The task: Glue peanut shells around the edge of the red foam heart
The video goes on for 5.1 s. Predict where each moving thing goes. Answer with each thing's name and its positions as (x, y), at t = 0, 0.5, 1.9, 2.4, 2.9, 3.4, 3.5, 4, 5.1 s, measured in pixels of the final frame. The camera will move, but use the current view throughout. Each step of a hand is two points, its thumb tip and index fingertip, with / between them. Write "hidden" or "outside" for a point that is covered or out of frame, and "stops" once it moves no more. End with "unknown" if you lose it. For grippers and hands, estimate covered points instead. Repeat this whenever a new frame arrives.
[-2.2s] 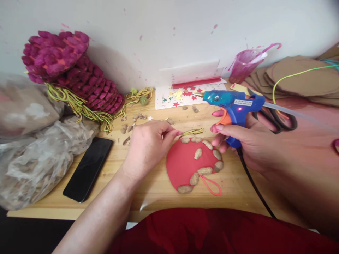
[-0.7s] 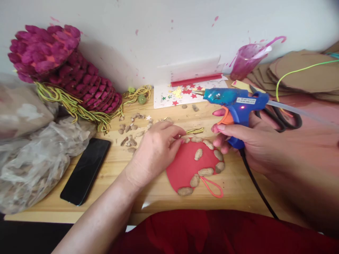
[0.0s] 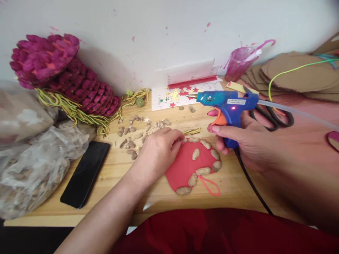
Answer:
blue hot glue gun: (230, 105) (230, 104) (248, 119) (241, 125) (237, 126) (237, 126) (237, 126) (238, 123) (240, 124)
peanut shell: hidden (184, 140) (171, 118) (171, 119) (172, 120) (172, 120) (172, 120) (171, 119) (168, 118)
left hand: (179, 141)/(183, 141) (179, 141)/(183, 142) (172, 120)/(169, 124) (172, 120)/(170, 125) (172, 120)/(170, 125) (171, 120)/(171, 124) (171, 120)/(171, 123) (171, 119)/(169, 124) (167, 119)/(164, 124)
right hand: (209, 127)/(218, 125) (211, 128)/(222, 124) (224, 135)/(231, 154) (218, 139)/(225, 153) (217, 141)/(221, 153) (216, 140)/(225, 157) (217, 140)/(226, 157) stops

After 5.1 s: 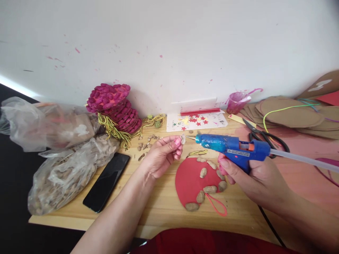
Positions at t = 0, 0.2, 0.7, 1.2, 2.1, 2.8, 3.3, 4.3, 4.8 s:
blue hot glue gun: (235, 149) (232, 153) (231, 154) (230, 155) (230, 154) (231, 139) (223, 141) stops
peanut shell: (183, 140) (182, 139) (182, 138) (181, 138) (181, 138) (188, 145) (193, 158) stops
left hand: (183, 140)/(180, 144) (182, 140)/(178, 143) (182, 141)/(179, 142) (181, 140)/(178, 142) (181, 140)/(178, 143) (189, 148)/(186, 147) (189, 158)/(191, 159) (191, 159)/(191, 161) (191, 159)/(191, 162)
right hand: (219, 159)/(228, 174) (218, 162)/(225, 175) (217, 165)/(225, 176) (217, 165)/(227, 177) (218, 163)/(227, 176) (217, 148)/(221, 160) (211, 148)/(215, 159) stops

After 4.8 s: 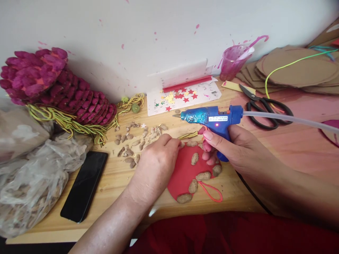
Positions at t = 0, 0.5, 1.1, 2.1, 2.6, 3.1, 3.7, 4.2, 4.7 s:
blue hot glue gun: (215, 120) (214, 119) (215, 119) (215, 119) (218, 117) (222, 115) (218, 113) (215, 112) (215, 110)
red foam heart with loop and tassel: (189, 169) (189, 169) (189, 169) (189, 169) (189, 169) (189, 169) (189, 171) (196, 177) (197, 179)
peanut shell: (182, 144) (180, 144) (181, 144) (183, 144) (185, 143) (190, 146) stops
left hand: (179, 146)/(180, 149) (174, 146)/(178, 144) (175, 145)/(180, 144) (176, 145)/(181, 147) (176, 144)/(179, 149) (167, 136)/(171, 135) (178, 156)/(172, 134) (190, 196)/(181, 146) (182, 165)/(199, 159)

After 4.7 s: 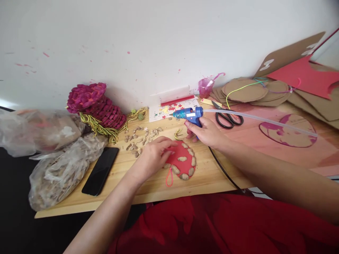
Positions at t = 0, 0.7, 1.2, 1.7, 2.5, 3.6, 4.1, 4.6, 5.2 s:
blue hot glue gun: (190, 115) (188, 118) (186, 119) (187, 118) (188, 117) (189, 116) (190, 116) (190, 114) (199, 107)
left hand: (170, 150)/(180, 145) (182, 143)/(187, 145) (181, 142)/(188, 145) (180, 143)/(188, 145) (182, 143)/(188, 146) (178, 156)/(188, 145) (177, 155)/(186, 144) (151, 156)/(155, 148) (172, 140)/(178, 134)
right hand: (184, 122)/(187, 126) (183, 125)/(185, 127) (182, 126)/(185, 129) (183, 126)/(185, 129) (182, 126)/(185, 128) (183, 124)/(186, 127) (182, 123)/(187, 127) (182, 121)/(186, 124) (190, 113)/(190, 118)

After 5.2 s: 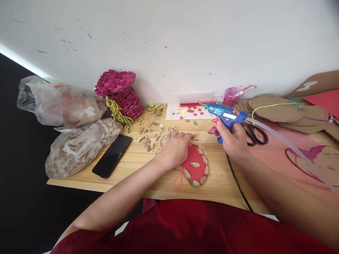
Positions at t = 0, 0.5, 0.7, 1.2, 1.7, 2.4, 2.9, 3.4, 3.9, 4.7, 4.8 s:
blue hot glue gun: (228, 116) (225, 116) (206, 129) (212, 124) (220, 119) (220, 120) (221, 120) (228, 117) (225, 117) stops
peanut shell: hidden hidden hidden hidden hidden hidden (159, 126) (178, 118) (197, 145) (199, 144) (198, 143)
left hand: (188, 142)/(194, 138) (197, 156)/(205, 144) (189, 178)/(193, 171) (175, 173)/(179, 172) (162, 157)/(163, 159) (150, 134)/(153, 137) (160, 129)/(159, 129) (181, 120)/(178, 122) (193, 144)/(194, 146) (195, 142)/(195, 143) (192, 138)/(189, 141)
right hand: (216, 120)/(213, 125) (216, 122)/(211, 126) (202, 135)/(201, 137) (208, 129)/(210, 134) (210, 125)/(212, 130) (211, 126)/(213, 128) (211, 125)/(211, 129) (218, 120)/(215, 128) (215, 122)/(214, 129) stops

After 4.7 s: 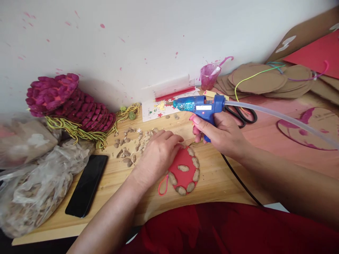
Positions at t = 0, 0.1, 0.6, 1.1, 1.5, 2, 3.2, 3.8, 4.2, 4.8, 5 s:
blue hot glue gun: (202, 108) (202, 107) (202, 108) (202, 108) (201, 109) (200, 109) (201, 108) (189, 121) (191, 118) (192, 115) (193, 115)
left hand: (179, 143)/(180, 143) (174, 139)/(172, 142) (176, 142)/(186, 139) (183, 145)/(184, 145) (181, 145)/(186, 146) (180, 149)/(184, 150) (174, 153)/(179, 145) (178, 152)/(184, 151) (178, 149)/(182, 148) (179, 146)/(183, 147) (179, 146)/(183, 148)
right hand: (190, 118)/(196, 126) (190, 117)/(194, 125) (191, 118)/(194, 126) (191, 119)/(196, 128) (190, 119)/(194, 128) (190, 119)/(194, 127) (189, 119)/(194, 126) (183, 131)/(188, 135) (184, 128)/(187, 133) (186, 125)/(189, 131) (186, 125)/(190, 131)

